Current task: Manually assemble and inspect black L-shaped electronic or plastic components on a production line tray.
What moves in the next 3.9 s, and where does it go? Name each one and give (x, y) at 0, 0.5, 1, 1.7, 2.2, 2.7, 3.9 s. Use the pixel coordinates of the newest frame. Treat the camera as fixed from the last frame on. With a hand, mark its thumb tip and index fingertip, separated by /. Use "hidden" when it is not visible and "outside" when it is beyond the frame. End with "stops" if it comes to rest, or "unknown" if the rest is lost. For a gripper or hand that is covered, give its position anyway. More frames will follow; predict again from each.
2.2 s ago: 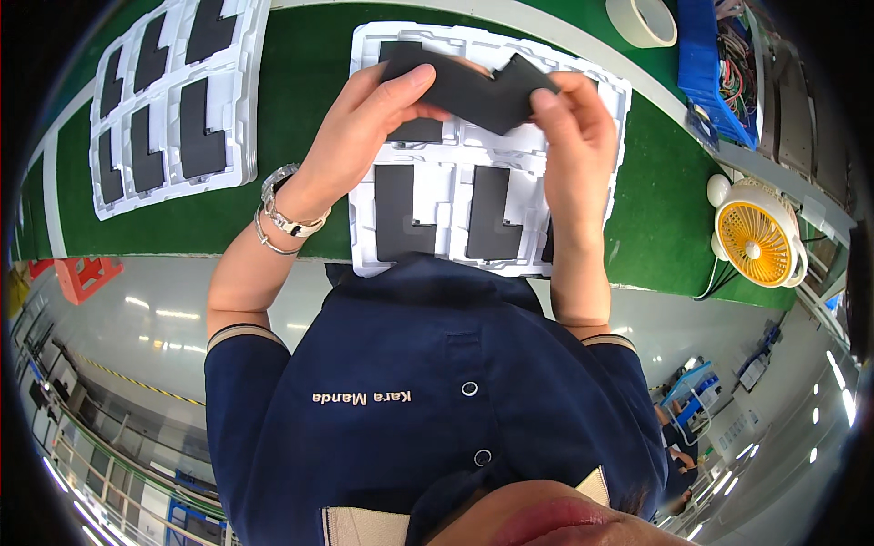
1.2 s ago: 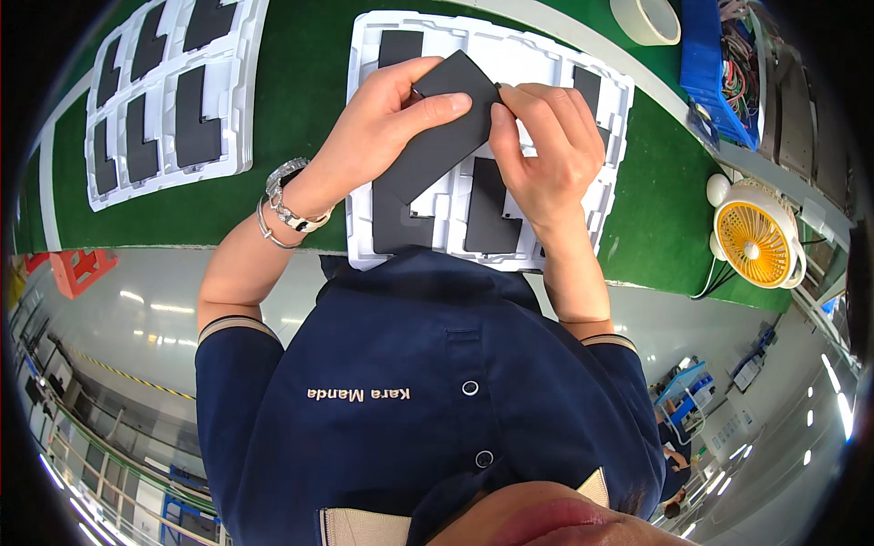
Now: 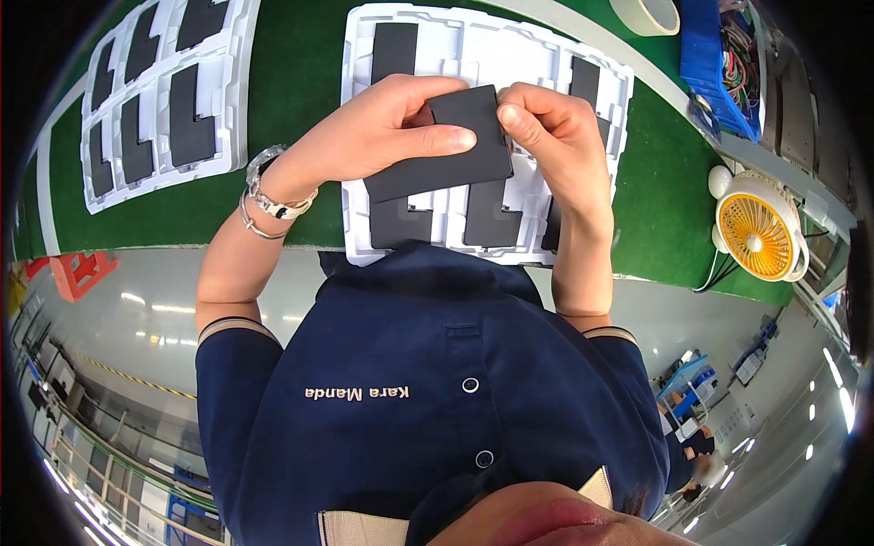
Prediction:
black L-shaped component: (451, 154) (456, 182) (505, 95) (494, 63) stops
black L-shaped component: (584, 83) (584, 83) (584, 83) (575, 119) (434, 86) (436, 104) (473, 91)
left hand: (475, 137)/(471, 129) (470, 168)/(467, 137) (467, 139)/(496, 88) (479, 130)/(492, 87) (449, 67)/(441, 70) (454, 78)/(446, 90) (430, 55)/(459, 73)
right hand: (498, 106)/(495, 138) (500, 140)/(485, 115) (543, 122)/(552, 86) (594, 80)/(609, 72) (480, 101)/(466, 93) (463, 125)/(461, 114) (520, 88)/(522, 80)

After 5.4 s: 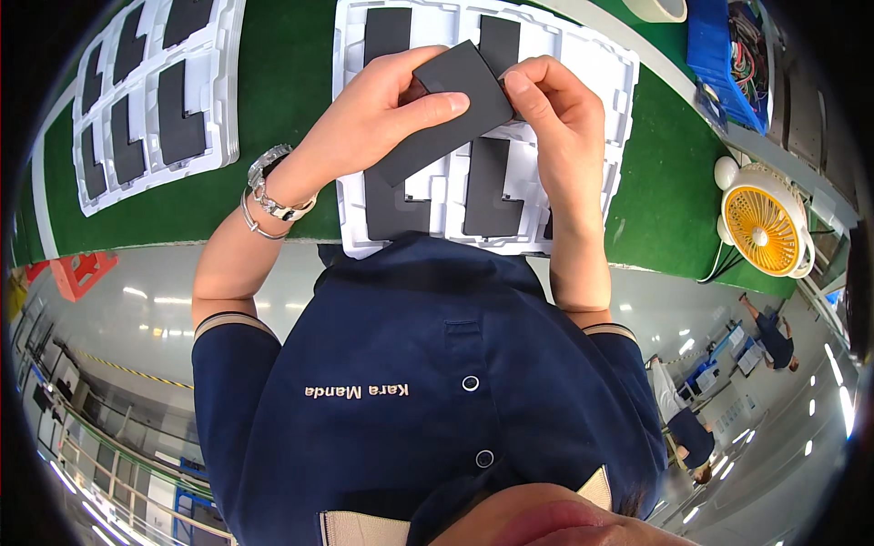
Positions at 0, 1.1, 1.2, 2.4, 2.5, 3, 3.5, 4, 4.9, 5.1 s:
black L-shaped component: (448, 120) (555, 109) (602, 97) (581, 63) stops
black L-shaped component: (389, 205) (389, 205) (389, 205) (429, 161) (449, 114) (420, 90) (426, 98) (433, 107) (443, 104) (442, 101)
left hand: (460, 105)/(467, 79) (448, 80)/(465, 58) (435, 57)/(454, 36) (468, 96)/(453, 86) (479, 120)/(457, 103) (438, 59)/(433, 71) (443, 70)/(440, 79) (457, 87)/(448, 82) (461, 94)/(466, 65) (461, 85)/(455, 65)
right hand: (510, 75)/(501, 87) (611, 116)/(615, 79) (633, 125)/(640, 91) (473, 103)/(479, 83) (496, 74)/(497, 58) (468, 101)/(458, 97) (462, 106)/(458, 106) (457, 110)/(461, 119) (500, 78)/(502, 58) (503, 79)/(509, 61)

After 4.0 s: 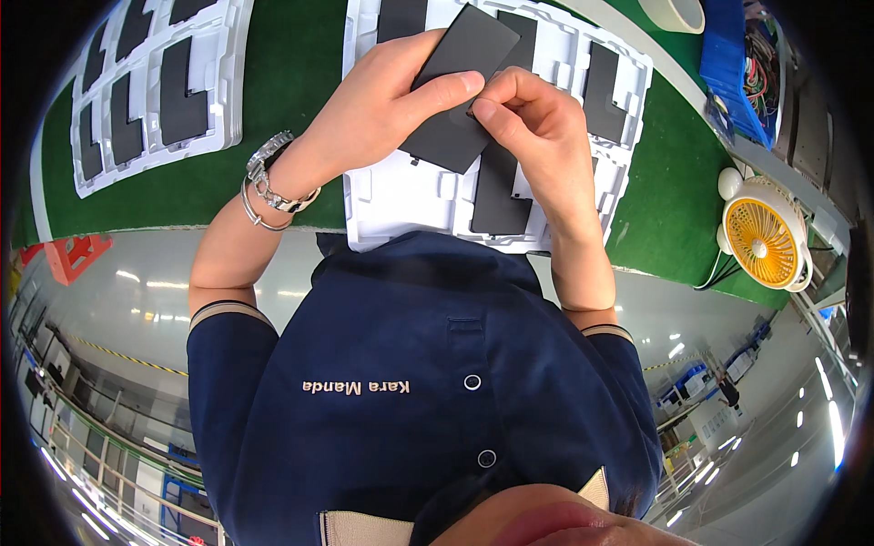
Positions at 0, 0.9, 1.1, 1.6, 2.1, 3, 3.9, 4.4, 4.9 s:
black L-shaped component: (452, 98) (463, 96) (462, 94) (459, 87) (471, 112) (460, 158) (405, 200) stops
black L-shaped component: (497, 195) (497, 195) (497, 195) (497, 195) (497, 195) (497, 195) (491, 199) (494, 157) (444, 94)
left hand: (478, 80)/(466, 74) (481, 88)/(486, 59) (482, 78)/(476, 58) (480, 73)/(475, 57) (484, 102)/(490, 72) (463, 129)/(465, 108) (432, 34)/(441, 28) (495, 140)/(492, 102) (464, 57)/(474, 45)
right hand: (475, 103)/(477, 112) (522, 75)/(525, 55) (525, 76)/(533, 59) (537, 77)/(531, 63) (538, 73)/(528, 81) (512, 119)/(501, 99) (503, 169)/(513, 149) (531, 100)/(539, 86) (481, 104)/(475, 91)

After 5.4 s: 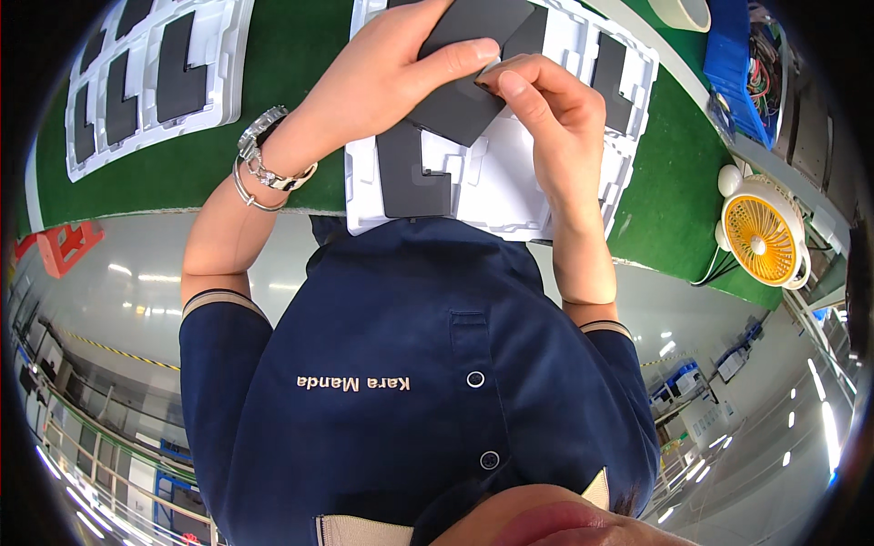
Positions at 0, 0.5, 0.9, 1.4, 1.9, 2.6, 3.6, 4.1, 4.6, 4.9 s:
black L-shaped component: (462, 75) (464, 68) (518, 73) (462, 79) (463, 88) (474, 110) (467, 149) (537, 171) (494, 149) (494, 149)
black L-shaped component: (567, 211) (567, 211) (567, 211) (567, 211) (567, 211) (567, 211) (567, 211) (567, 211) (567, 211) (586, 166)
white plastic tray: (496, 108) (496, 108) (496, 108) (496, 108) (496, 108) (496, 108) (496, 108) (496, 108) (502, 108) (502, 64)
left hand: (496, 45)/(472, 37) (496, 40)/(478, 27) (477, 38)/(488, 46) (489, 57)/(485, 47) (490, 67)/(481, 54) (493, 98)/(495, 69) (487, 145)/(485, 109) (414, 146)/(419, 72) (414, 130)/(434, 68) (401, 80)/(410, 7)
right hand: (498, 78)/(486, 89) (484, 76)/(485, 83) (580, 63)/(575, 45) (526, 67)/(530, 43) (520, 77)/(527, 66) (539, 74)/(524, 92) (531, 97)/(514, 99) (555, 214)/(565, 175) (577, 175)/(583, 154) (594, 117)/(599, 106)

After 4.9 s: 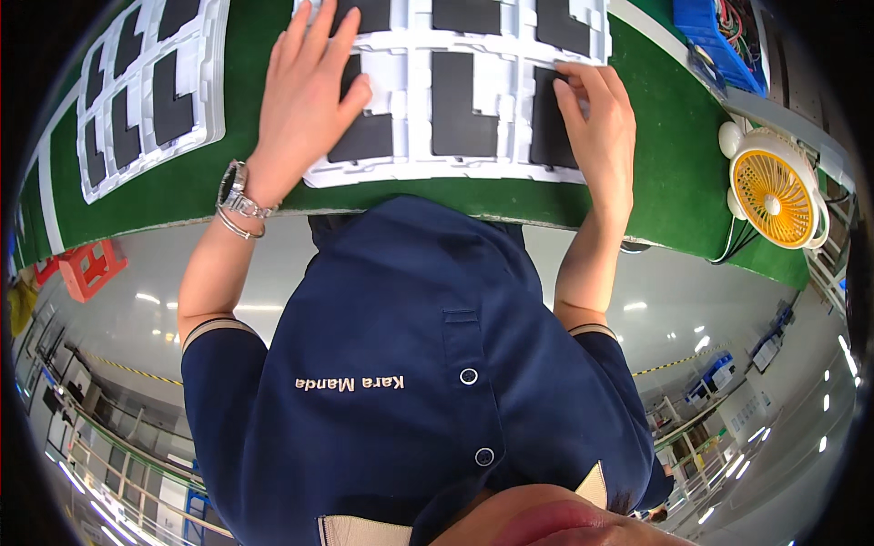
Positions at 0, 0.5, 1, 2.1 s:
black L-shaped component: (550, 126) (466, 54) (396, 43) (390, 50)
white plastic tray: (452, 45) (430, 32) stops
left hand: (361, 79)/(355, 11) (468, 86)/(450, 53) (396, 14)/(408, 16) (411, 19)/(427, 26)
right hand: (564, 84)/(568, 72) (516, 21)/outside (446, 50)/(439, 47) (441, 61)/(433, 64)

